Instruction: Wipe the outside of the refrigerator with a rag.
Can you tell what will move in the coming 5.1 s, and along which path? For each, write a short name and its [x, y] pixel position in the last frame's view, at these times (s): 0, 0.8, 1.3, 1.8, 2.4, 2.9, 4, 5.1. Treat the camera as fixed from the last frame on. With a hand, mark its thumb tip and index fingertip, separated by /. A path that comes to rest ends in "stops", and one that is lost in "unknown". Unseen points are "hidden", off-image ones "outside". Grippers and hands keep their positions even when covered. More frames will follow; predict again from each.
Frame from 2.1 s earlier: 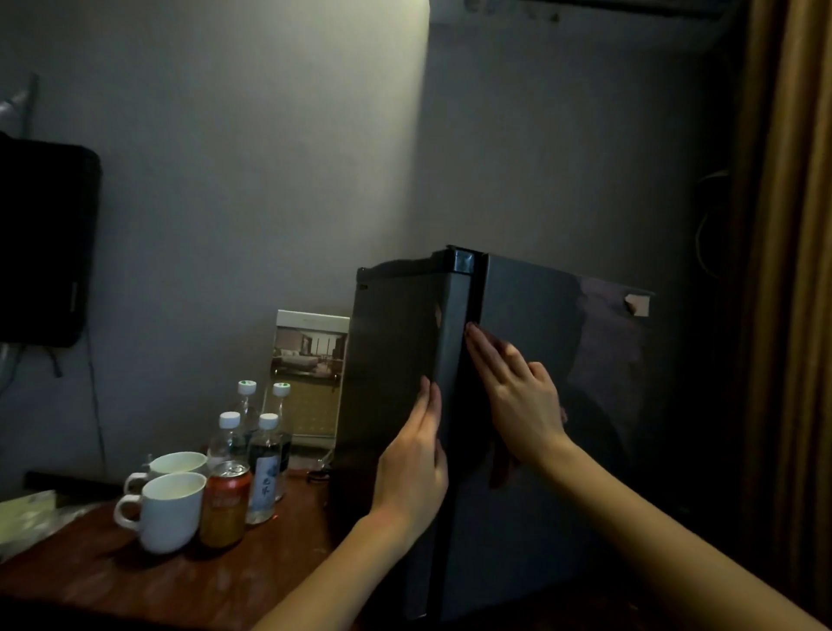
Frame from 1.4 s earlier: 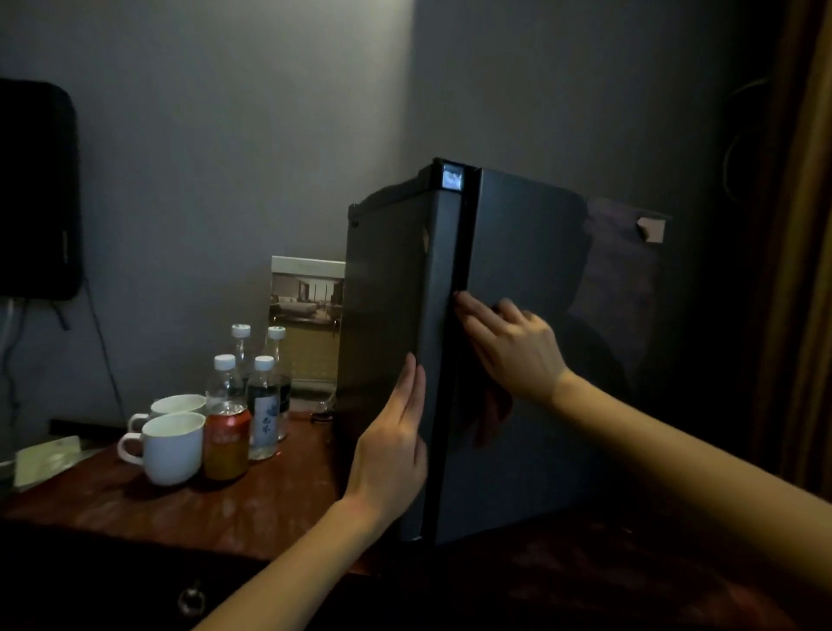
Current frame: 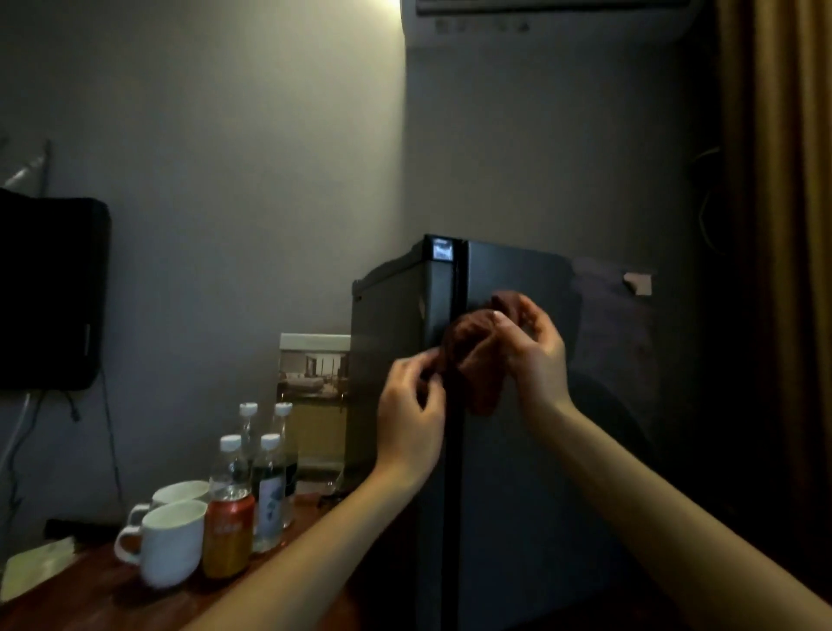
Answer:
reddish-brown rag: [478, 351] [460, 318] [463, 326] [463, 362] [465, 402] [460, 388] [454, 479] outside
left hand: [434, 375]/[437, 350] [440, 343]/[413, 304] [432, 346]/[413, 308] [428, 347]/[413, 311] [430, 347]/[412, 311] [430, 356]/[411, 318] [431, 470]/[406, 419] [415, 627]/[404, 537]
right hand: [494, 314]/[511, 299] [459, 262]/[459, 255] [469, 271]/[461, 265] [463, 348]/[455, 343] [464, 395]/[459, 377] [461, 372]/[460, 357] [467, 463]/[458, 455] [468, 621]/[443, 610]

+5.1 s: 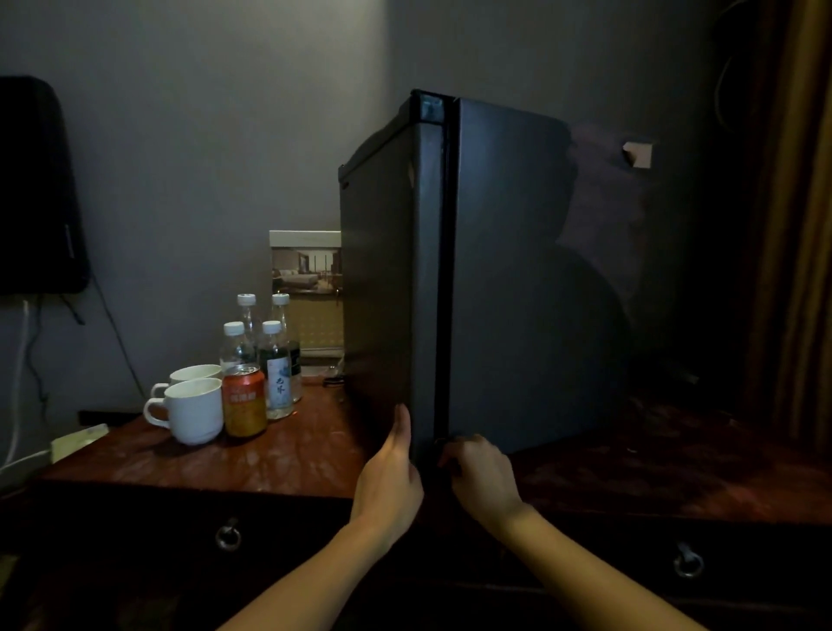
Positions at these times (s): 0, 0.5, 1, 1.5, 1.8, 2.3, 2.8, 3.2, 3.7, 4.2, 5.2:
reddish-brown rag: [445, 475] [480, 431] [584, 241] [514, 165] [505, 170] [517, 183] [553, 205] [585, 181] [592, 156] [606, 176] [632, 190]
left hand: [413, 457]/[401, 393] [512, 462]/[453, 382] [564, 169]/[562, 159] [513, 92]/[494, 102] [510, 102]/[508, 73] [513, 100]/[514, 49] [515, 121]/[526, 71] [518, 124]/[527, 71] [532, 139]/[548, 79] [536, 141]/[550, 84] [554, 172]/[572, 118]
right hand: [457, 456]/[436, 450] [488, 420]/[482, 413] [605, 213]/[590, 213] [511, 143]/[522, 102] [514, 155]/[523, 109] [514, 169]/[527, 126] [551, 189]/[571, 155] [587, 160]/[606, 134] [590, 134]/[603, 110] [593, 163]/[609, 130] [635, 171]/[658, 158]

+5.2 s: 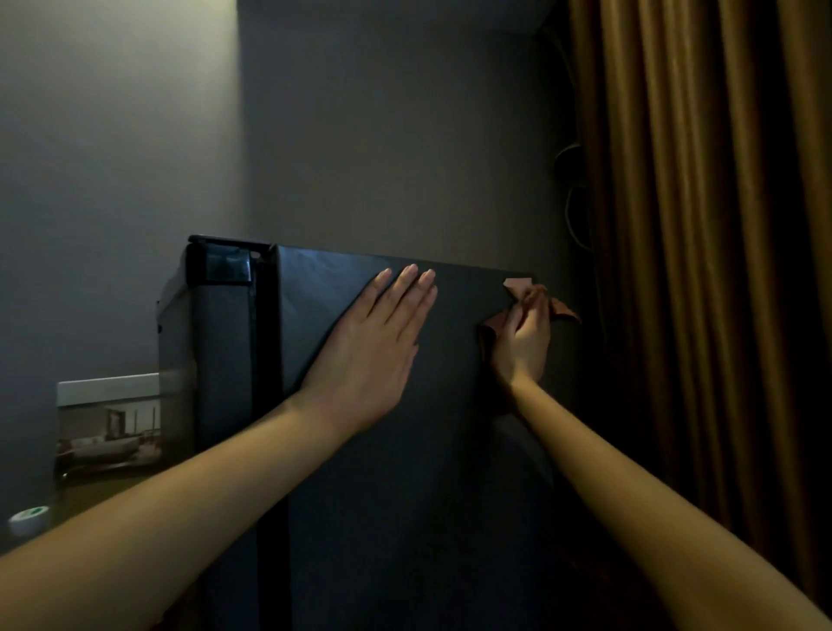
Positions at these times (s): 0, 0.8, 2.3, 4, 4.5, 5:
reddish-brown rag: [520, 325] [514, 400] [504, 444] hidden hidden [384, 284]
left hand: [427, 335]/[439, 268] [430, 339]/[442, 272] [436, 351]/[444, 284] unknown
right hand: [519, 306]/[539, 291] [499, 374]/[521, 351] [491, 424]/[510, 389] unknown

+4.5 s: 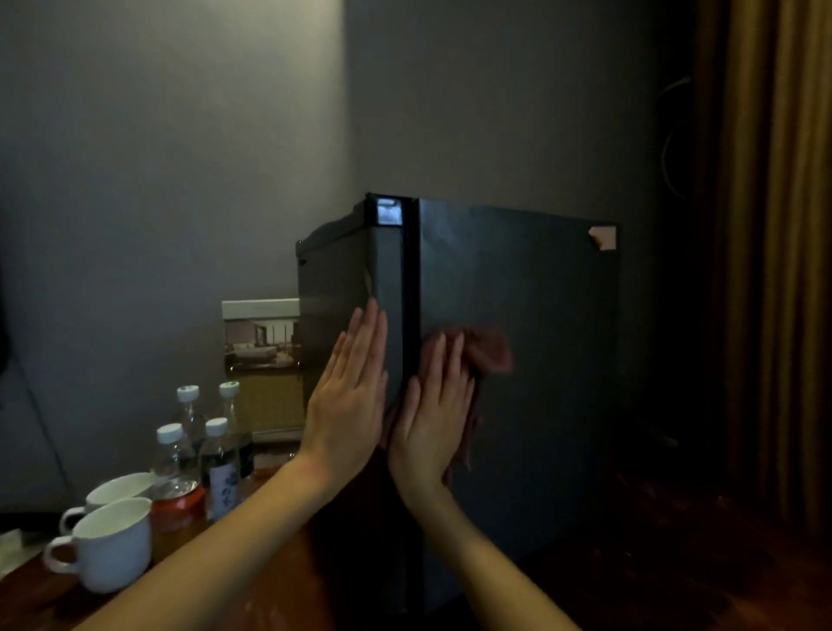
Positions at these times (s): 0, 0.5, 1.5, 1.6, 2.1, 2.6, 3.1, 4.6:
reddish-brown rag: hidden [490, 229] [481, 280] [478, 284] [492, 295] [472, 246] [514, 242] [600, 340]

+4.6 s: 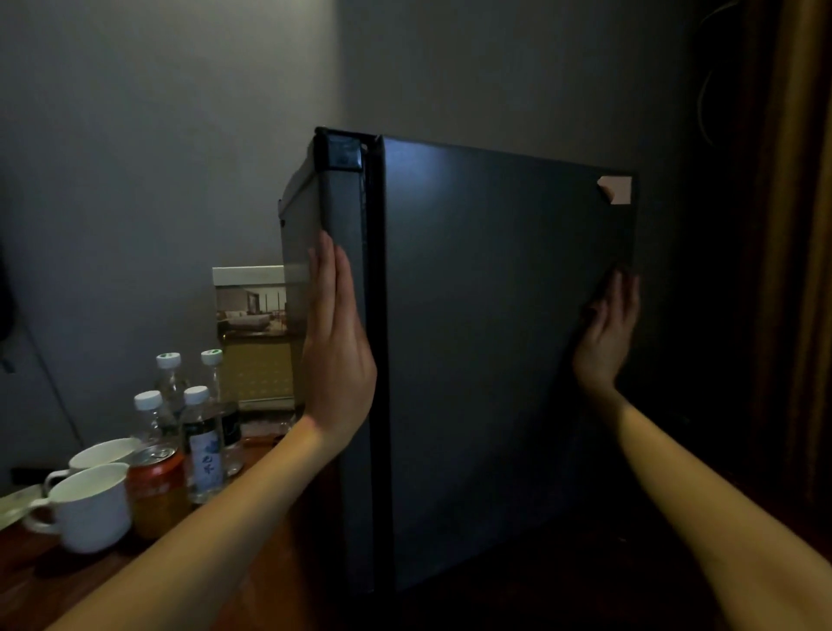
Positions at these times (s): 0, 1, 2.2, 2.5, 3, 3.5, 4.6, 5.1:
reddish-brown rag: [606, 310] [423, 394] [440, 456] [432, 486] [591, 448] [483, 515] [335, 311] [340, 482]
left hand: [349, 306]/[333, 246] [355, 382]/[339, 335] [355, 402]/[341, 355] [361, 448]/[345, 398] [361, 479]/[347, 431] [356, 485]/[333, 432] [268, 469]/[235, 416] [287, 494]/[249, 451]
right hand: [602, 301]/[613, 277] [399, 409]/[394, 369] [420, 465]/[436, 420] [417, 489]/[433, 442] [599, 432]/[615, 421] [503, 502]/[528, 501] [324, 340]/[327, 281] [341, 527]/[345, 500]

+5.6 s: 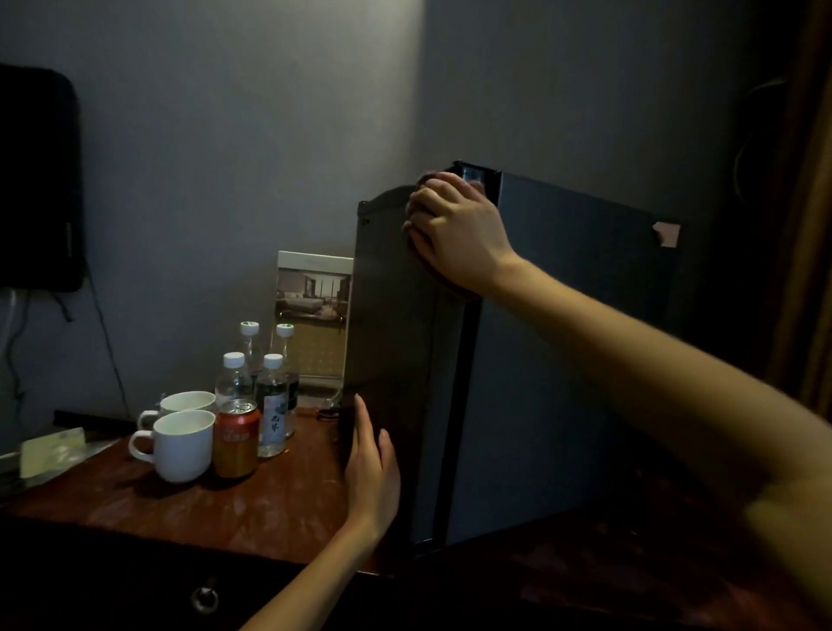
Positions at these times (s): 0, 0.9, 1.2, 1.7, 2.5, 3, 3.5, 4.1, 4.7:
reddish-brown rag: [439, 228] [378, 574] [390, 469] [367, 477] [347, 377] [353, 370] [346, 347] [343, 357] [371, 399]
dark mini refrigerator: [501, 354] [501, 354] [501, 354] [501, 354] [501, 354] [501, 354] [501, 354] [485, 339] [498, 369]
left hand: [382, 427]/[356, 394] [331, 473]/[315, 451] [385, 476]/[384, 463] [371, 435]/[347, 437] [349, 358]/[348, 356] [351, 341]/[361, 348] [342, 327]/[349, 336] [337, 334]/[355, 341] [351, 355]/[365, 355]
right hand: [413, 223]/[421, 221] [354, 545]/[352, 520] [393, 473]/[403, 480] [433, 441]/[431, 423] [415, 328]/[467, 286] [414, 327]/[468, 288] [414, 328]/[466, 289] [415, 330]/[464, 288] [564, 361]/[636, 312]

